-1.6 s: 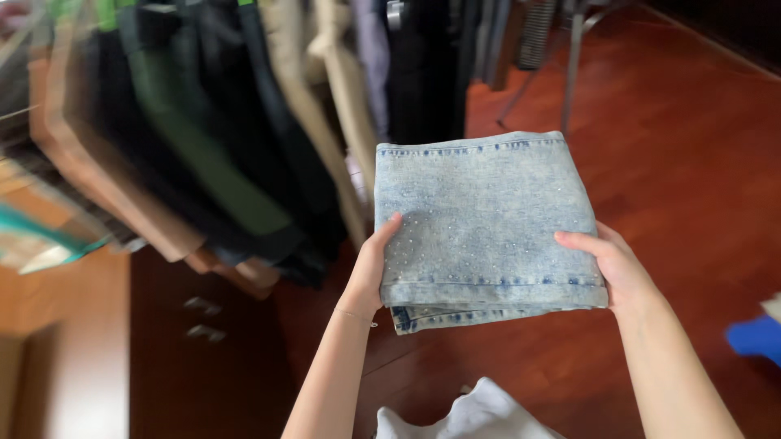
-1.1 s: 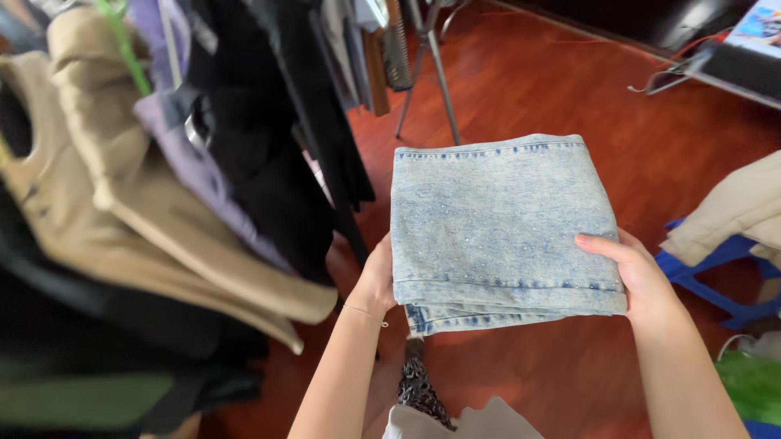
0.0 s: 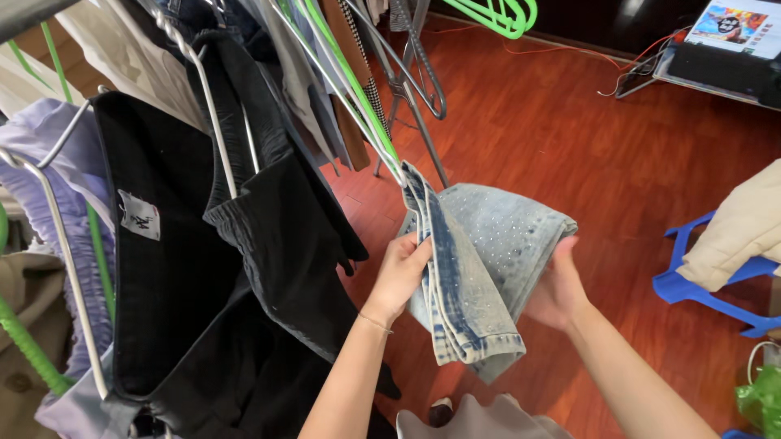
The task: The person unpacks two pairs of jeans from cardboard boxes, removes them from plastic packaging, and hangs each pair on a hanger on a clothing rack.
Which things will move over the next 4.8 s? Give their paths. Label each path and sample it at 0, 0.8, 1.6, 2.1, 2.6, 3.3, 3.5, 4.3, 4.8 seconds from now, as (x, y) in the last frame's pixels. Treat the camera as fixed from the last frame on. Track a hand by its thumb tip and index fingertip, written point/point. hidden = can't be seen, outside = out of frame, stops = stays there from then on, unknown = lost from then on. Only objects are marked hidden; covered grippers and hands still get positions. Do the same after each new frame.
light blue jeans: (482, 268) (504, 255) (474, 251) (455, 262) (448, 282) (462, 242) (432, 268) (360, 307) (373, 301)
white wire hanger: (348, 91) (348, 91) (348, 91) (348, 91) (348, 91) (348, 91) (348, 91) (314, 46) (503, 218)
left hand: (437, 239)/(437, 261) (437, 243)/(444, 261) (400, 223)/(400, 230) (404, 204)/(389, 200) (447, 219)/(431, 202) (331, 235)/(328, 229) (341, 227)/(343, 227) (328, 230)/(334, 230) (331, 219)/(323, 236)
right hand: (493, 250)/(507, 238) (549, 231)/(530, 235) (503, 233)/(526, 225) (487, 220)/(512, 239) (471, 236)/(465, 225) (553, 139)/(547, 151) (524, 129)/(517, 128) (397, 98)/(385, 99) (610, 287)/(578, 283)

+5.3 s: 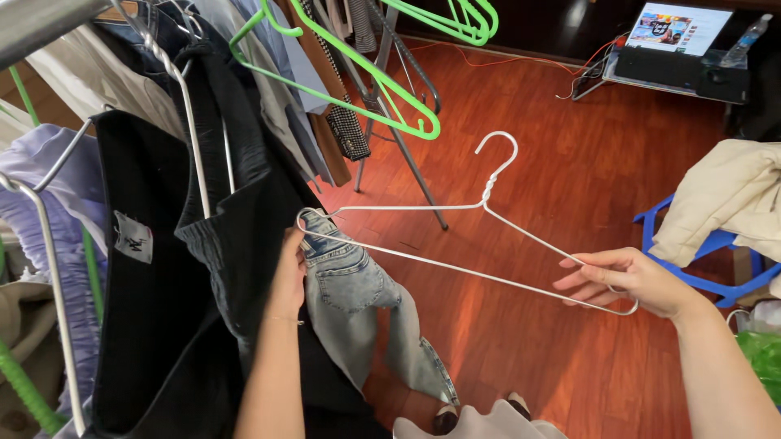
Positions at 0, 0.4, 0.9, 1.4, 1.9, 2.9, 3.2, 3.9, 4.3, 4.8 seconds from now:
light blue jeans: (360, 302) (362, 309) (363, 310) (363, 307) (374, 321) (416, 318) (416, 319) (422, 302) (434, 298) (424, 299)
white wire hanger: (482, 229) (474, 232) (477, 216) (457, 216) (476, 231) (532, 254) (525, 249) (434, 228) (432, 244) (407, 220)
left hand: (297, 227)/(303, 233) (303, 227)/(298, 244) (307, 233)/(296, 240) (315, 233)/(302, 229) (337, 255)/(329, 275) (374, 256)/(365, 268) (367, 260)/(360, 274) (306, 254)/(301, 271) (301, 255)/(299, 271) (280, 245)/(276, 265)
right hand: (577, 272)/(555, 271) (579, 256)/(562, 248) (592, 236)/(575, 228) (560, 235)/(546, 228) (637, 213)/(644, 206) (434, 298)/(439, 283) (464, 294)/(469, 268) (557, 277)/(562, 287) (622, 232)/(576, 256) (619, 241)/(577, 246)

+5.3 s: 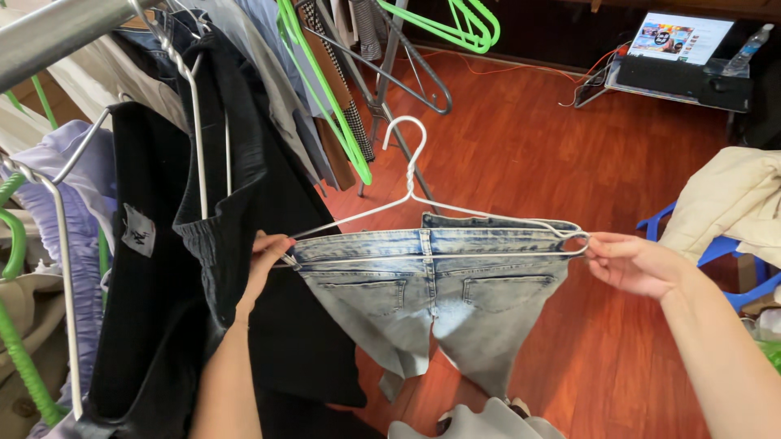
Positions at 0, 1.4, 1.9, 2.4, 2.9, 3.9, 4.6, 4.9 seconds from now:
light blue jeans: (433, 299) (416, 317) (394, 301) (341, 242) (312, 207) (340, 236) hidden hidden
white wire hanger: (415, 219) (448, 266) (374, 259) (314, 148) (264, 90) (231, 80) hidden hidden
left hand: (283, 242)/(288, 242) (334, 269)/(332, 268) (325, 226)/(309, 197) (257, 154)/(177, 113) (215, 218)/(170, 171) outside unknown
right hand: (586, 250)/(577, 243) (464, 262)/(458, 269) (372, 258)/(341, 212) (268, 91)/outside (238, 55)/outside (298, 178)/(284, 176) outside outside

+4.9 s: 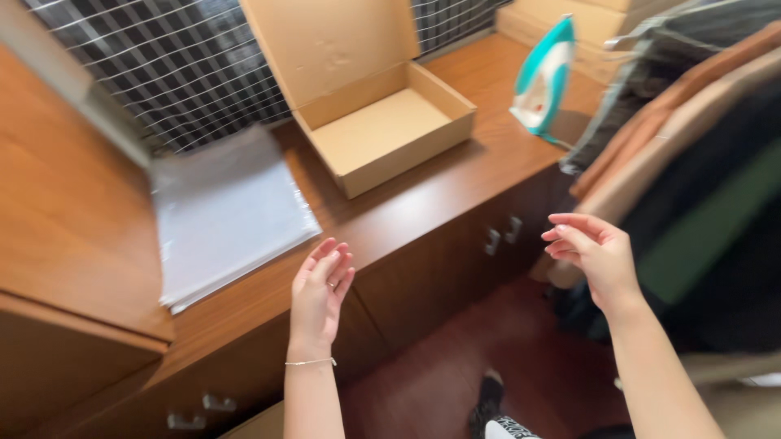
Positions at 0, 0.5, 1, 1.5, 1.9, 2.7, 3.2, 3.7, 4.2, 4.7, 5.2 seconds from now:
brown cardboard mailer box: (372, 112) (372, 112) (372, 112) (364, 94) (368, 95) (379, 108) (367, 120) (372, 127) (361, 45) (359, 62) (355, 51)
left hand: (333, 255)/(329, 245) (318, 185)/(312, 180) (304, 148)/(301, 146) (284, 85)/(280, 85) (289, 94)/(288, 101) (274, 123)/(295, 136) (302, 153)/(306, 174) (301, 157)/(297, 174) (267, 73)/(266, 70) (258, 62)/(257, 62) (235, 22)/(234, 22)
right hand: (556, 231)/(550, 221) (473, 141)/(470, 135) (440, 94)/(434, 93) (406, 48)/(430, 32) (413, 51)/(420, 56) (453, 66)/(444, 79) (433, 112)/(443, 125) (441, 107)/(437, 129) (460, 18)/(433, 25) (427, 2)/outside outside

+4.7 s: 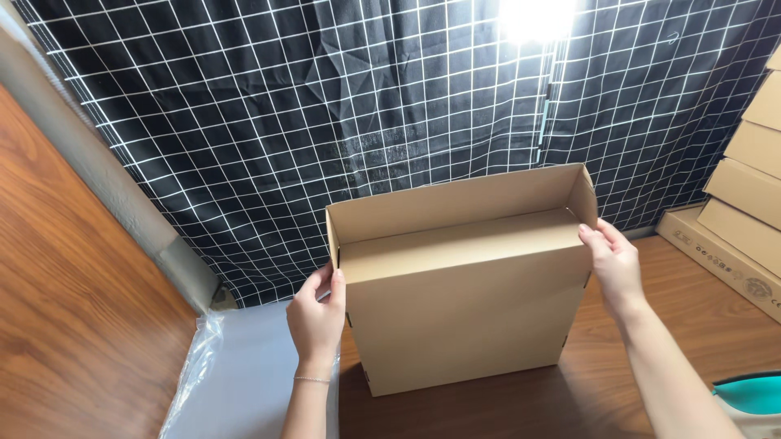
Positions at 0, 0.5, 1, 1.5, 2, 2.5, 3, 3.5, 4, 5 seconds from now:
brown cardboard mailer box: (464, 293) (462, 291) (466, 300) (470, 290) (466, 323) (467, 342) (471, 379) outside outside outside
left hand: (333, 276)/(334, 268) (312, 249)/(320, 226) (344, 279)/(350, 264) (331, 301)/(324, 265) (349, 368)/(363, 358) (362, 405)/(366, 395) outside outside unknown
right hand: (579, 231)/(574, 223) (590, 197)/(566, 198) (581, 237)/(567, 222) (606, 276)/(583, 238) (592, 333)/(567, 323) (588, 383)/(573, 369) (614, 418)/(590, 397) outside outside outside

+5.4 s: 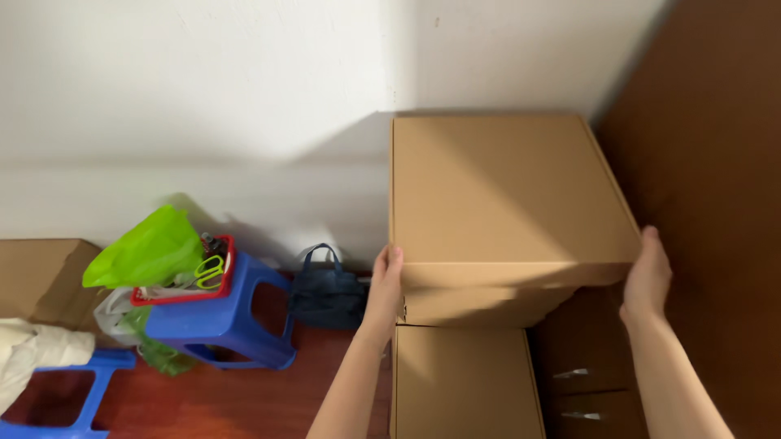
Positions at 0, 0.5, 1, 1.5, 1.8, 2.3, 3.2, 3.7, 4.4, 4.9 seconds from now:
brown cardboard mailer box: (506, 198) (503, 178) (490, 216) (490, 216) (490, 216) (490, 216) (490, 216) (490, 216) hidden hidden
brown cardboard mailer box: (464, 384) (464, 384) (464, 384) (464, 384) (465, 382) (462, 378) outside outside outside hidden
left hand: (392, 250)/(392, 247) (394, 220)/(391, 223) (395, 309)/(385, 306) (394, 383)/(383, 383) (397, 392)/(388, 399) (397, 385)/(403, 399) outside outside outside outside
right hand: (647, 231)/(628, 234) (605, 216)/(624, 219) (587, 358)/(586, 350) outside (554, 438)/outside (541, 419)/(534, 435) outside outside unknown

